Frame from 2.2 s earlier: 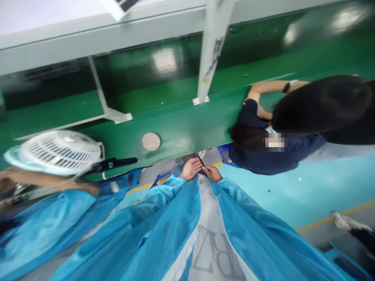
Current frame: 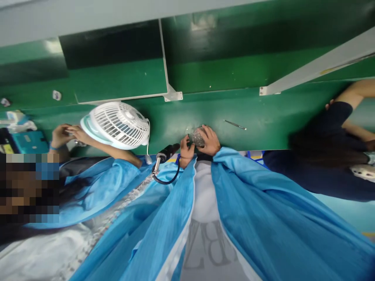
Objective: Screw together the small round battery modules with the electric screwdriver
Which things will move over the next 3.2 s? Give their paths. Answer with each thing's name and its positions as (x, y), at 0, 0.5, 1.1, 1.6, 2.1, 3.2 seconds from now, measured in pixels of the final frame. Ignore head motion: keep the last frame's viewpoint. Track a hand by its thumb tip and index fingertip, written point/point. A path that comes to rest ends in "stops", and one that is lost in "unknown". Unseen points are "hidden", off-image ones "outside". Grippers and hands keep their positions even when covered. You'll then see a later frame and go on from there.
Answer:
round dish of small screws: (198, 137) (201, 127) (200, 127) (203, 131) (200, 126) (201, 132)
right hand: (199, 144)/(198, 127) (199, 139)/(201, 121) (201, 139)/(203, 119) (204, 137)/(204, 118) (203, 140)/(201, 121) (203, 141)/(202, 123)

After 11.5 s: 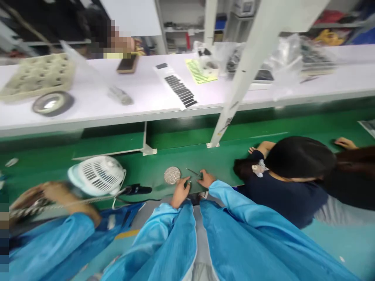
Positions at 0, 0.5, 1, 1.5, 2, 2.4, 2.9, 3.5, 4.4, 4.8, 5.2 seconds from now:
round dish of small screws: (172, 175) (172, 175) (174, 173) (173, 174) (175, 173) (187, 171) (194, 166) stops
thin dark tweezers: (194, 173) (197, 178) (203, 184) (203, 175) (207, 170) (208, 169) (211, 168) stops
left hand: (188, 182)/(190, 176) (177, 187)/(167, 179) (179, 178)/(168, 169) (179, 179)/(168, 169) (181, 179)/(169, 169) (191, 179)/(182, 166) (189, 193)/(187, 181) (204, 201)/(206, 191) (186, 176)/(187, 170) (186, 184)/(186, 174) (182, 194)/(182, 191)
right hand: (199, 179)/(201, 171) (201, 183)/(201, 184) (208, 188)/(207, 187) (208, 180)/(208, 182) (211, 173)/(213, 176) (212, 173)/(213, 176) stops

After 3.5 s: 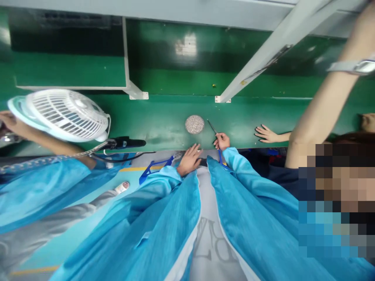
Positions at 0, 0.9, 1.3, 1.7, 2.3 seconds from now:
left hand: (200, 160)/(204, 151) (185, 133)/(186, 127) (184, 141)/(185, 131) (178, 151)/(179, 148) (186, 147)/(186, 141)

